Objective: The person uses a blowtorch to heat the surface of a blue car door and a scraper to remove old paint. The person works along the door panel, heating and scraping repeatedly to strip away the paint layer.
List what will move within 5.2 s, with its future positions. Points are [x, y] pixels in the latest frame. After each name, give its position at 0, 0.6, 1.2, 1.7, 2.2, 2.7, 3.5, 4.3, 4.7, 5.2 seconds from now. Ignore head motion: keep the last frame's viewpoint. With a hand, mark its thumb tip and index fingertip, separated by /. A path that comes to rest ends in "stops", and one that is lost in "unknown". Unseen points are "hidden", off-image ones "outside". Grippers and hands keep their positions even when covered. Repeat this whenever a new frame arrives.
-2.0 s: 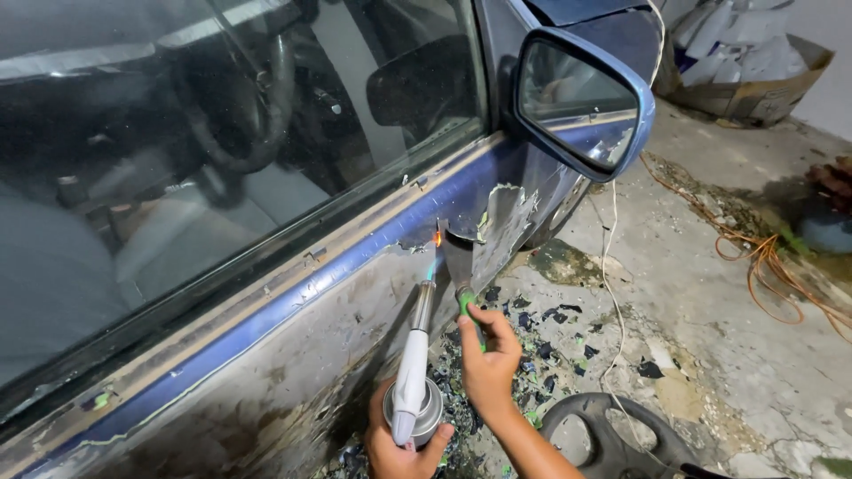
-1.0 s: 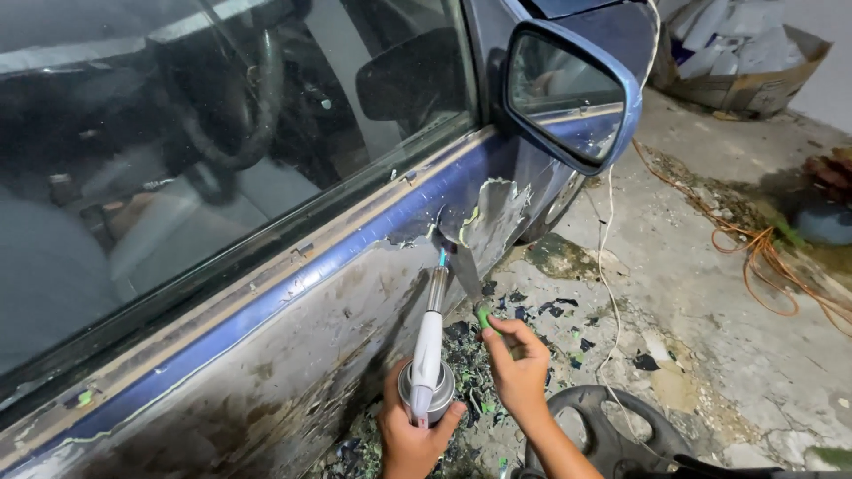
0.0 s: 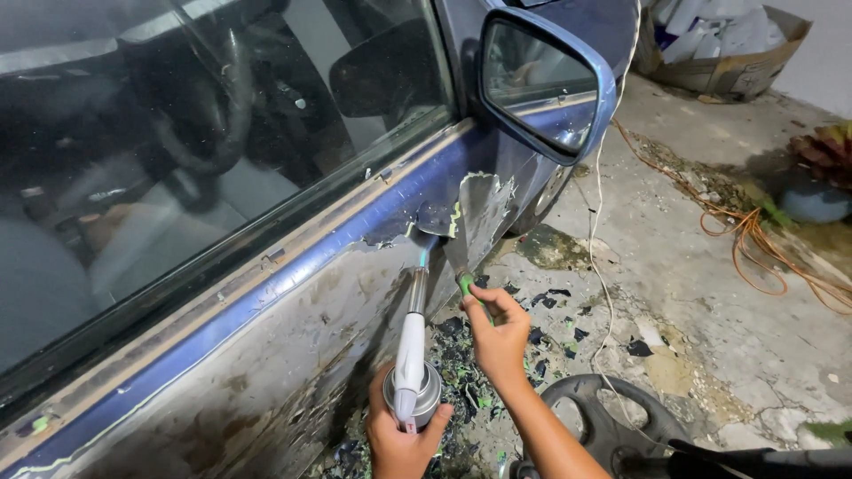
white blowtorch on gas canister: [410, 371] [409, 371] [417, 369] [406, 369] [405, 373] [404, 378] [392, 382] [403, 377] [402, 379] [399, 384]
green-handled scraper: [465, 279] [467, 264] [471, 258] [481, 240] [463, 274] [507, 251] [461, 313] [462, 302] [462, 306] [462, 298]
left hand: [446, 405]/[393, 366] [444, 404]/[391, 368] [449, 401]/[396, 365] [439, 399]/[388, 367] [437, 406]/[383, 369] [435, 412]/[383, 373] [424, 418]/[371, 375] [436, 412]/[383, 371] [431, 414]/[379, 372] [430, 420]/[377, 377]
right hand: [466, 299]/[465, 293] [470, 281]/[470, 277] [471, 273]/[469, 271] [486, 257]/[481, 251] [465, 297]/[465, 289] [511, 261]/[507, 252] [469, 342]/[466, 322] [469, 326]/[465, 312] [469, 331]/[467, 315] [467, 319]/[460, 318]

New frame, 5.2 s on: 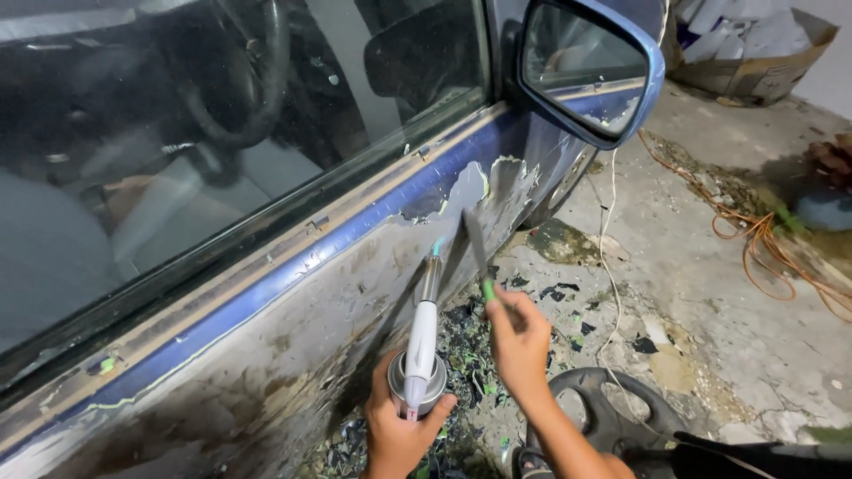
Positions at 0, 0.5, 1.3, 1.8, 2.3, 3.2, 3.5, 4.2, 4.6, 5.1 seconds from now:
white blowtorch on gas canister: [419, 361] [430, 356] [426, 355] [426, 355] [435, 344] [444, 351] [439, 349] [456, 327] [461, 318] [455, 304]
green-handled scraper: [486, 281] [492, 272] [490, 271] [497, 247] [504, 270] [506, 258] [508, 265] [508, 239] [530, 243] [560, 313]
left hand: [449, 396]/[397, 353] [459, 393]/[409, 348] [457, 390]/[407, 348] [458, 390]/[405, 348] [463, 380]/[412, 339] [472, 389]/[423, 343] [465, 384]/[416, 341] [482, 360]/[439, 320] [485, 349]/[442, 315] [488, 334]/[443, 302]
right hand: [490, 302]/[483, 300] [498, 292]/[491, 283] [496, 288]/[491, 283] [502, 263]/[498, 256] [509, 289]/[507, 277] [511, 275]/[507, 267] [515, 282]/[512, 274] [516, 254]/[511, 247] [546, 261]/[536, 253] unknown

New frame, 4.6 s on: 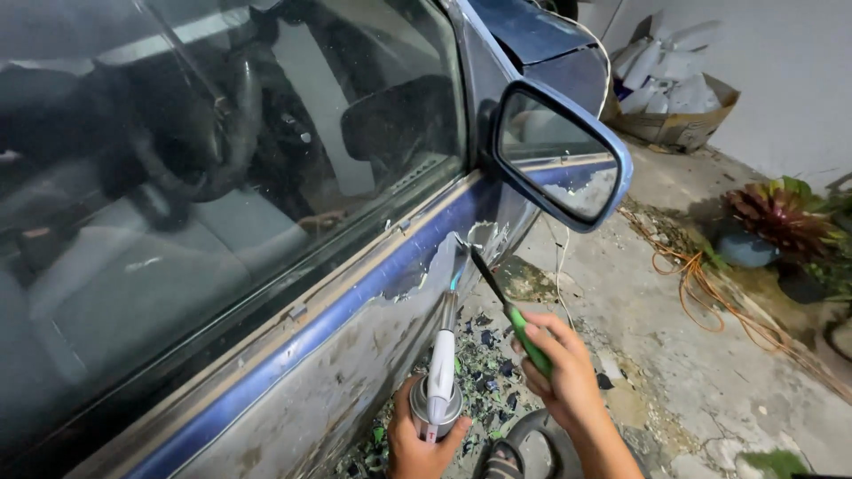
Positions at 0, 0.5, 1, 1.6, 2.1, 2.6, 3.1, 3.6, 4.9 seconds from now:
white blowtorch on gas canister: [439, 383] [433, 368] [339, 477] outside outside outside outside outside [366, 446]
green-handled scraper: [510, 310] [539, 379] [567, 446] [428, 418] [426, 388] [430, 405] [411, 399] [413, 392] [418, 380]
left hand: [465, 417]/[419, 379] [467, 400]/[420, 366] outside/[319, 467] outside outside/[317, 471] outside outside outside/[307, 468] outside/[348, 425]

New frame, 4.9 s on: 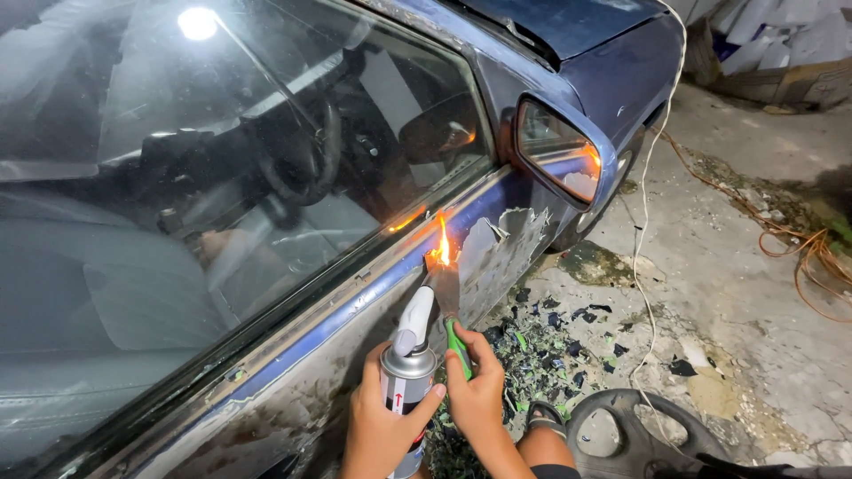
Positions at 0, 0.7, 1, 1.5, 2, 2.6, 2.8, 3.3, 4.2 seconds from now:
white blowtorch on gas canister: [409, 359] [413, 347] [418, 339] [426, 325] [443, 313] [407, 376] [413, 379] [429, 343] [432, 346]
green-handled scraper: [450, 323] [453, 314] [454, 309] [462, 296] [501, 286] [466, 340] [461, 330] [496, 277] [487, 282]
left hand: [438, 390]/[398, 346] [443, 375]/[405, 332] [446, 368]/[407, 327] [455, 353]/[416, 315] [472, 344]/[432, 298] [440, 409]/[391, 365] [447, 409]/[401, 367] [460, 371]/[422, 335] [462, 374]/[422, 334]
right hand: [453, 350]/[451, 326] [456, 340]/[454, 316] [459, 337]/[457, 312] [464, 321]/[462, 299] [503, 305]/[502, 288] [467, 371]/[465, 349] [463, 357]/[461, 336] [498, 301]/[497, 282] [490, 305]/[486, 290]

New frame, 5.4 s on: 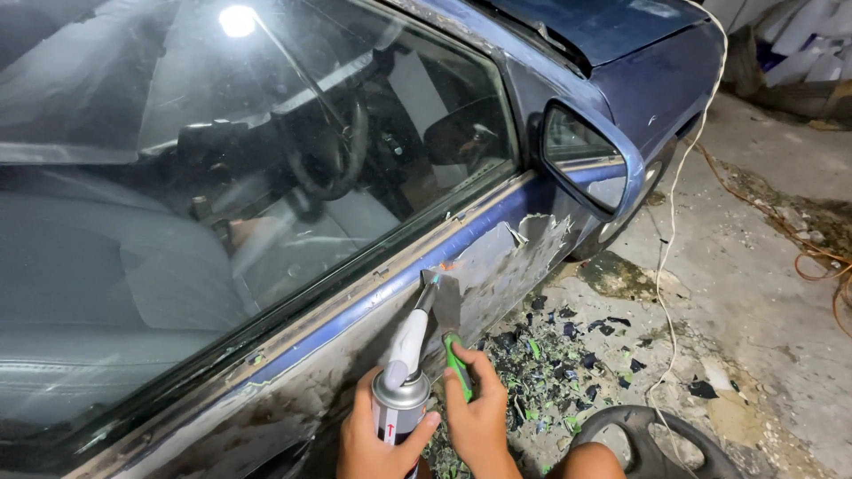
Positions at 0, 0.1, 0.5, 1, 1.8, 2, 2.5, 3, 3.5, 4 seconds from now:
white blowtorch on gas canister: [401, 383] [406, 378] [413, 362] [431, 339] [472, 311] [442, 354] [391, 393] [399, 389] [406, 387] [400, 397]
green-handled scraper: [449, 338] [448, 336] [453, 323] [467, 305] [507, 281] [481, 331] [448, 318] [477, 280] [557, 285] [467, 318]
left hand: [432, 418]/[387, 367] [434, 413]/[389, 364] [441, 395]/[397, 349] [456, 370]/[420, 329] [501, 340]/[462, 297] [473, 390]/[424, 342] [431, 437]/[378, 387] [435, 427]/[384, 376] [442, 423]/[391, 375] [439, 437]/[388, 389]
right hand: [451, 370]/[448, 348] [449, 368]/[447, 347] [452, 348]/[450, 330] [467, 329]/[465, 314] [508, 303]/[507, 288] [480, 360]/[477, 338] [444, 346]/[443, 323] [473, 298]/[476, 280] [561, 297]/[552, 295] [462, 344]/[465, 322]

